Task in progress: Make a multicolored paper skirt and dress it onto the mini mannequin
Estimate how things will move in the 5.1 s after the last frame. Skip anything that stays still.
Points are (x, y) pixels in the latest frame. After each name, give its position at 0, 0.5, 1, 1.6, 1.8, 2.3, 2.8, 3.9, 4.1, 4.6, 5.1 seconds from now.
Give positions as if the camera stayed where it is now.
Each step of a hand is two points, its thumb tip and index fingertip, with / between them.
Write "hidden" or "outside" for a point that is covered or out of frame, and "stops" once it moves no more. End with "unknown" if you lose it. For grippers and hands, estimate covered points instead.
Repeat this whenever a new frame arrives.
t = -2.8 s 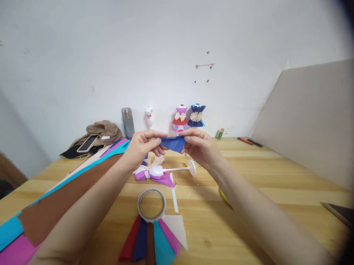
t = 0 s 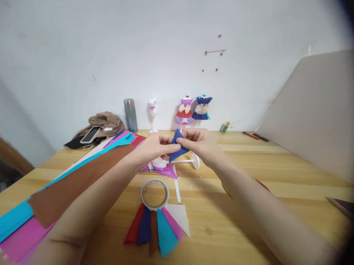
dark blue paper piece: (177, 146) (178, 140) (178, 139) (180, 142) (181, 141) (188, 148) (187, 151) (189, 151) (191, 157) (184, 151) (184, 151)
scissors with yellow and red handles: hidden (234, 180) (235, 179) (224, 148) (203, 141) (206, 139) (208, 137) (208, 141) (210, 140) (215, 137) (214, 141)
left hand: (184, 148)/(177, 152) (182, 142)/(172, 145) (177, 142)/(179, 141) (183, 141)/(175, 149) (184, 139)/(176, 148) (186, 135)/(184, 146) (190, 147)/(187, 149) (188, 135)/(191, 147) (198, 154)/(195, 154) (190, 151)/(187, 149) (189, 150)/(188, 148)
right hand: (173, 141)/(179, 145) (231, 172)/(226, 172) (240, 185)/(233, 174) (217, 163)/(212, 142) (191, 154)/(197, 136) (190, 145)/(198, 133) (194, 145)/(198, 134) (191, 144)/(201, 135) unknown

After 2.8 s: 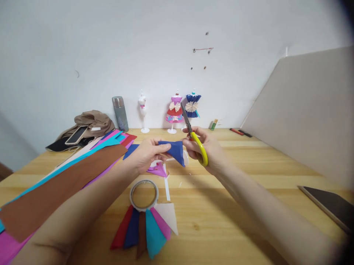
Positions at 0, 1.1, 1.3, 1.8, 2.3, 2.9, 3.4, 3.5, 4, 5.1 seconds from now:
scissors with yellow and red handles: (194, 135) (193, 140) (195, 139) (200, 136) (199, 139) (199, 140) (200, 137) (200, 137) (195, 141) (193, 143)
left hand: (176, 147)/(174, 148) (174, 134)/(178, 146) (183, 153)/(181, 153) (176, 151)/(175, 148) (176, 150)/(176, 147) (177, 152)/(174, 136) (173, 149)/(171, 129) (173, 150)/(174, 137) (169, 145)/(166, 141) (171, 142)/(168, 140)

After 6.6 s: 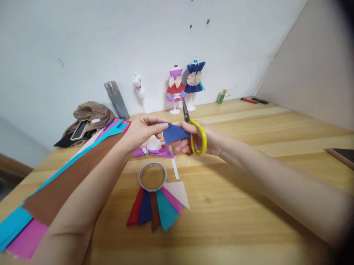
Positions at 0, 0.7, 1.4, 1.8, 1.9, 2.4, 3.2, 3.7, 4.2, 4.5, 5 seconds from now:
dark blue paper piece: (174, 133) (174, 132) (171, 126) (176, 128) (176, 129) (178, 135) (174, 129) (176, 127) (174, 124) stops
scissors with yellow and red handles: (191, 127) (192, 123) (195, 120) (196, 118) (195, 119) (197, 117) (192, 124) (193, 122) (193, 121) (192, 122) (190, 126)
left hand: (170, 126)/(170, 125) (165, 128)/(171, 121) (179, 128)/(177, 126) (182, 130)/(179, 131) (181, 130)/(178, 131) (178, 126)/(175, 132) (179, 129)/(175, 132) (180, 129)/(175, 131) (175, 123)/(171, 130) stops
right hand: (174, 121)/(176, 129) (176, 133)/(182, 122) (175, 131)/(182, 115) (176, 127)/(184, 115) (176, 127)/(184, 116) (177, 126)/(186, 117) (176, 130)/(182, 120) (175, 128)/(182, 120) (174, 130)/(181, 119) (173, 133)/(179, 121) (172, 133)/(180, 124)

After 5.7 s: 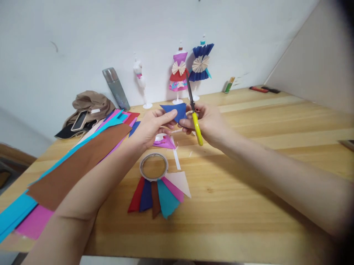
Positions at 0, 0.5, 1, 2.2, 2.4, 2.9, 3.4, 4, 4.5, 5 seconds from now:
dark blue paper piece: (176, 112) (170, 110) (151, 92) (171, 106) (168, 104) (157, 98) (160, 102) stops
scissors with yellow and red handles: (194, 113) (193, 113) (191, 117) (197, 115) (196, 114) (184, 129) stops
left hand: (179, 109)/(175, 121) (175, 109)/(171, 115) (156, 89)/(150, 99) (176, 105)/(171, 113) (172, 103)/(169, 110) (158, 98)/(156, 105) (163, 100)/(159, 106) (158, 102)/(156, 108) stops
right hand: (173, 122)/(184, 113) (172, 123)/(182, 113) (177, 110)/(170, 115) (173, 119)/(188, 115) (173, 114)/(184, 114) (168, 132)/(169, 129) (174, 122)/(175, 135) (172, 124)/(176, 139) (170, 124)/(179, 140) (169, 124)/(180, 139)

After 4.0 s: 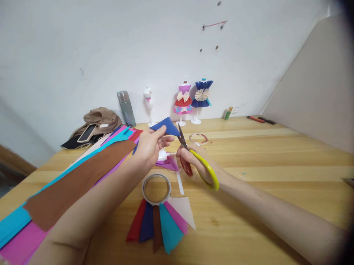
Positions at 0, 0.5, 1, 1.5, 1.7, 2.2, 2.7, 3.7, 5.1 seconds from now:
dark blue paper piece: (167, 127) (167, 127) (167, 127) (167, 127) (168, 127) (173, 132) (173, 132) (174, 133) (175, 134)
scissors with yellow and red handles: (189, 152) (190, 152) (190, 153) (188, 155) (190, 153) (192, 152) (193, 151) hidden (198, 150)
left hand: (167, 126)/(165, 131) (168, 125)/(165, 131) (167, 126)/(164, 133) (166, 127)/(165, 132) (167, 128)/(166, 133) (171, 131)/(168, 136) (174, 132)/(168, 136) (175, 132)/(168, 137) (180, 132)/(175, 139)

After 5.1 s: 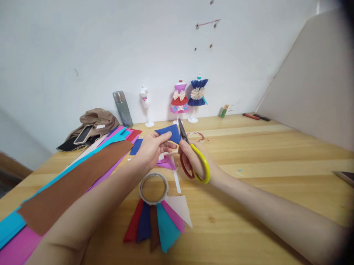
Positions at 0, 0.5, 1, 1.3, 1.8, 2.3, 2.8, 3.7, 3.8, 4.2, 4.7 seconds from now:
dark blue paper piece: (171, 133) (179, 143) (184, 146) (183, 147) (184, 148) (186, 149) (186, 149) (186, 149) (185, 148) (187, 144) (184, 156)
scissors with yellow and red handles: (189, 149) (219, 122) (203, 134) (203, 134) (218, 130) (232, 163) stops
left hand: (175, 132)/(170, 138) (184, 143)/(178, 153) (191, 149)/(182, 154) (189, 151)/(179, 154) (185, 147)/(172, 152) (188, 150)/(172, 153) (190, 149)/(174, 154) (183, 140)/(175, 151) (181, 140)/(175, 150) (172, 131)/(172, 141) (165, 191)/(158, 200)
right hand: (177, 138)/(181, 155) (199, 118)/(206, 123) (184, 144)/(188, 135) (186, 144)/(188, 136) (204, 139)/(210, 136) (213, 139)/(222, 141) (182, 151)/(191, 154) (180, 150)/(188, 153) (181, 145)/(188, 151) (183, 142)/(190, 149) (179, 156)/(189, 159)

